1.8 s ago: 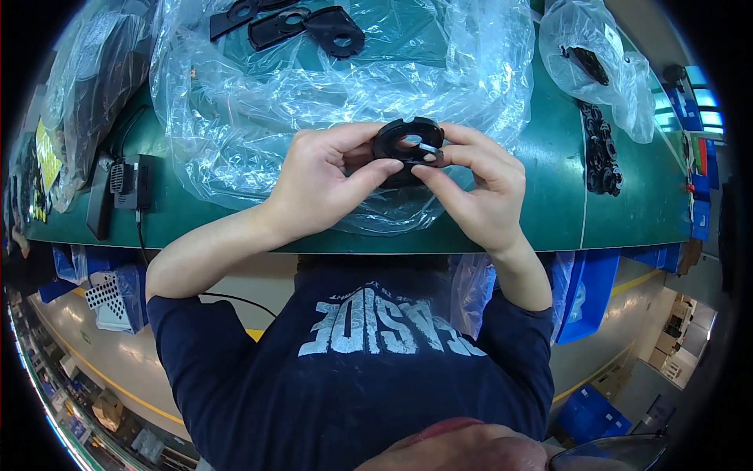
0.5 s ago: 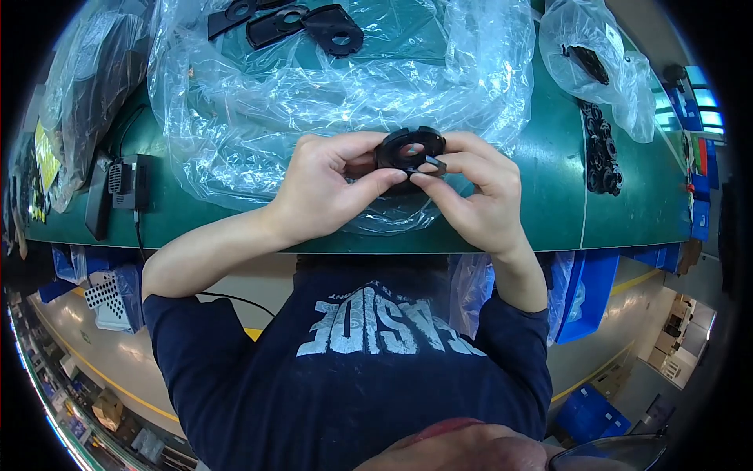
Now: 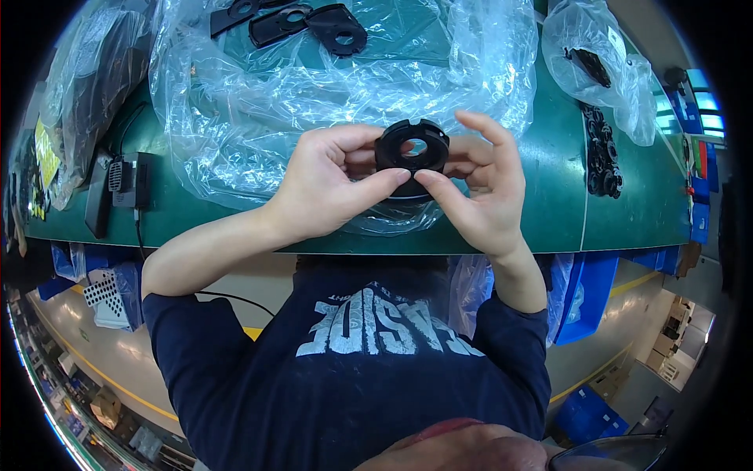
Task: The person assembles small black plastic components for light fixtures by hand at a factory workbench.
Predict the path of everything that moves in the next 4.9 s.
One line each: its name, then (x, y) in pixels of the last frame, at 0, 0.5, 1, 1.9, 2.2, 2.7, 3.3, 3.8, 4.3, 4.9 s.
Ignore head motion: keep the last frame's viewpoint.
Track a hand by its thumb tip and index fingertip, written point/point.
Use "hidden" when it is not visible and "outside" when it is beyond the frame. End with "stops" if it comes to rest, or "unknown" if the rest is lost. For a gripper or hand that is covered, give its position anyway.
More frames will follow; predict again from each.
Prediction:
black plastic plate with round hole: (411, 162) (408, 159) (405, 160) (404, 155) (409, 159) (406, 157) (408, 154) (403, 157) (404, 148) (408, 153)
black C-shaped plastic ring: (413, 150) (410, 147) (408, 145) (416, 150) (421, 153) (409, 144) (409, 139) (406, 142) (406, 131) (419, 145)
left hand: (402, 176)/(408, 147) (398, 170)/(405, 144) (397, 171)/(402, 140) (393, 166)/(401, 136) (396, 173)/(407, 136) (396, 174)/(400, 141) (396, 168)/(403, 137) (397, 168)/(402, 138) (391, 153)/(401, 124) (390, 167)/(402, 129)
right hand: (424, 173)/(437, 135) (420, 170)/(422, 136) (418, 170)/(418, 135) (422, 170)/(427, 154) (429, 173)/(432, 160) (420, 167)/(433, 131) (419, 165)/(416, 137) (413, 168)/(412, 137) (426, 156)/(437, 120) (424, 172)/(426, 157)

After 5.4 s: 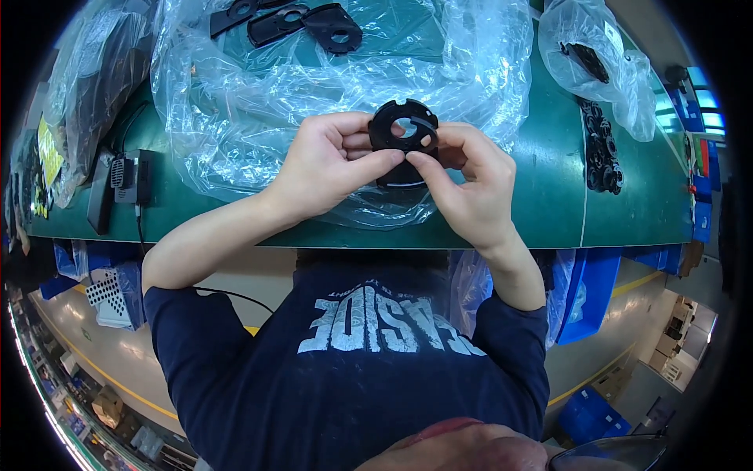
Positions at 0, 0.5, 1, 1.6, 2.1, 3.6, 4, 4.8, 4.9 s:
right hand: (419, 155)/(430, 139) (413, 167)/(412, 138) (419, 153)/(423, 112) (411, 161)/(408, 134) (419, 149)/(424, 107) (422, 152)/(419, 143) (430, 157)/(426, 151) (426, 159)/(437, 144) (427, 161)/(437, 146)

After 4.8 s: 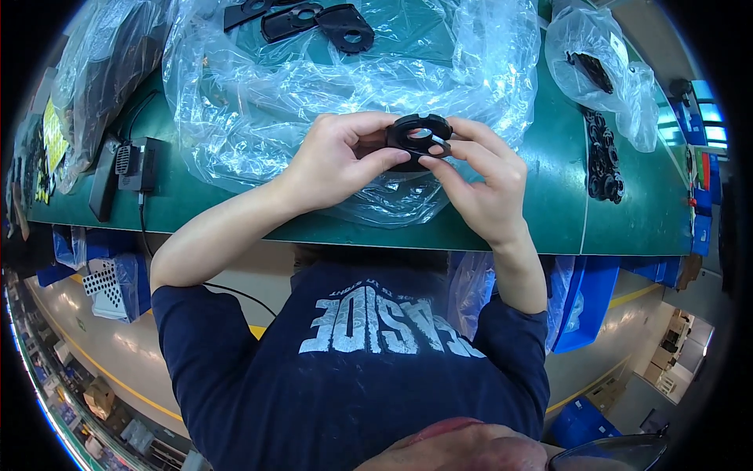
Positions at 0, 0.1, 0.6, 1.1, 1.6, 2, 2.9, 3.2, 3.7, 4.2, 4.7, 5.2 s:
black C-shaped plastic ring: (422, 141) (423, 142) (421, 144) (417, 139) (412, 140) (412, 139) (408, 130) (416, 138) (414, 138) (416, 140) (416, 138) (421, 142)
right hand: (432, 159)/(443, 145) (433, 161)/(444, 147) (433, 156)/(448, 142) (427, 156)/(442, 143) (422, 163)/(429, 126) (422, 161)/(427, 126) (429, 154)/(439, 114) (429, 155)/(436, 133) (422, 155)/(430, 141) (422, 158)/(427, 144) (420, 160)/(423, 147) (431, 163)/(439, 148)

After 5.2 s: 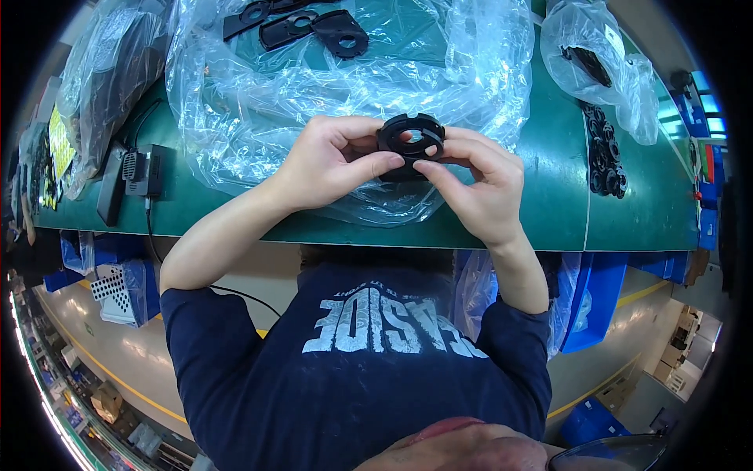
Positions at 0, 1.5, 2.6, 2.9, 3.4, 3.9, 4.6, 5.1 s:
black C-shaped plastic ring: (415, 141) (410, 146) (419, 134) (424, 136) (420, 144) (419, 142) (480, 139) (488, 193)
left hand: (394, 160)/(405, 138) (396, 168)/(403, 147) (395, 154)/(408, 125) (401, 164)/(416, 123) (398, 164)/(410, 107) (398, 162)/(410, 109) (392, 138)/(397, 110) (384, 137)/(389, 121)
right hand: (426, 162)/(433, 147) (417, 167)/(419, 136) (416, 161)/(420, 155) (429, 167)/(425, 163) (431, 172)/(422, 169) (424, 167)/(420, 167) (480, 157)/(470, 155) (511, 191)/(521, 209)

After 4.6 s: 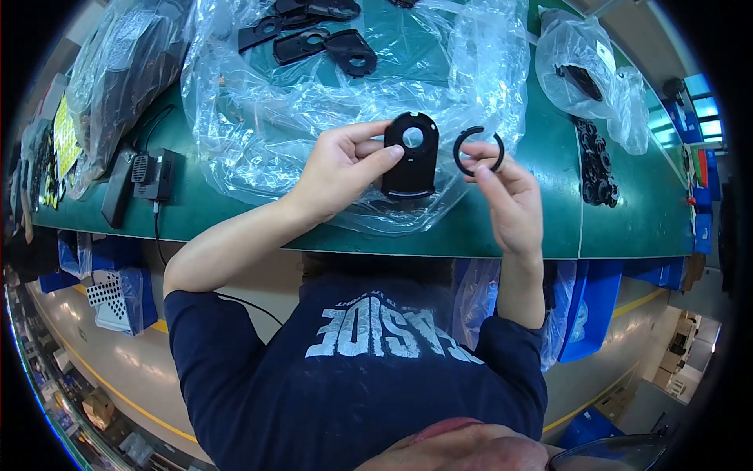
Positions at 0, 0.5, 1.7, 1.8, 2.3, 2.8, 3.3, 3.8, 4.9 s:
black plastic plate with round hole: (411, 157) (408, 165) (420, 175) (419, 174) (412, 190) (417, 203) (420, 176) (419, 177) (413, 174)
black C-shaped plastic ring: (479, 152) (486, 204) (422, 157) (422, 157) (423, 165) (426, 182) (423, 159) (425, 165) (417, 159)
left hand: (398, 151)/(402, 125) (391, 151)/(395, 136) (401, 166)/(419, 147) (403, 165)/(420, 149) (402, 173)/(417, 164) (407, 181)/(419, 181) (405, 167)/(416, 161) (407, 188)/(418, 163) (403, 180)/(415, 160)
right hand: (479, 169)/(470, 167) (507, 201)/(517, 218) (423, 182)/(437, 143) (423, 183)/(434, 145) (422, 165)/(424, 142) (420, 164)/(416, 158) (433, 182)/(444, 135) (435, 185)/(446, 157) (425, 183)/(423, 155)

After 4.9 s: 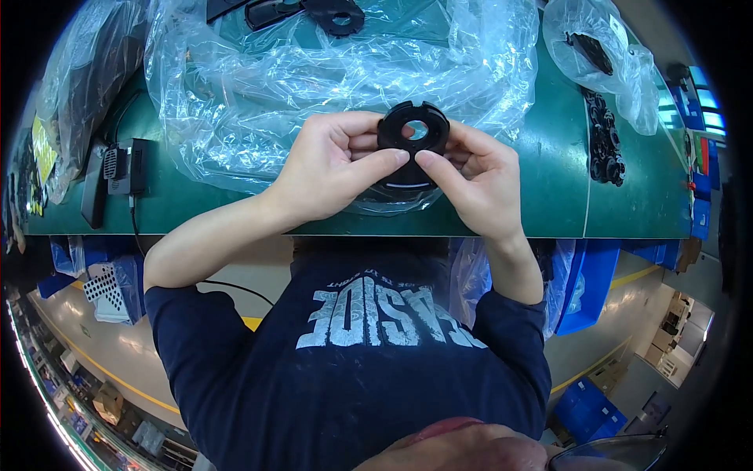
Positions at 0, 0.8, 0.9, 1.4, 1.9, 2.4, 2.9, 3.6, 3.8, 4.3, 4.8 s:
black plastic plate with round hole: (411, 147) (413, 166) (411, 167) (410, 181) (416, 179) (417, 185) (413, 196) (433, 185) (428, 186) (426, 176) (427, 174)
black C-shaped plastic ring: (414, 130) (413, 143) (410, 144) (408, 155) (410, 156) (408, 160) (416, 162) (427, 165) (426, 162) (425, 153) (427, 154)
left hand: (399, 155)/(412, 131) (403, 152)/(422, 114) (403, 147)/(420, 122) (399, 153)/(414, 136) (399, 149)/(410, 138) (400, 150)/(413, 144) (400, 159)/(405, 152) (413, 166)/(426, 141) (411, 166)/(423, 141) (406, 152)/(422, 128) (411, 165)/(418, 130)
right hand: (424, 158)/(421, 125) (438, 151)/(446, 138) (436, 154)/(442, 143) (429, 154)/(434, 148) (425, 154)/(425, 143) (424, 155)/(419, 150) (418, 163)/(417, 157) (443, 150)/(437, 137) (441, 164)/(446, 122) (455, 149)/(455, 125) (431, 168)/(428, 135)

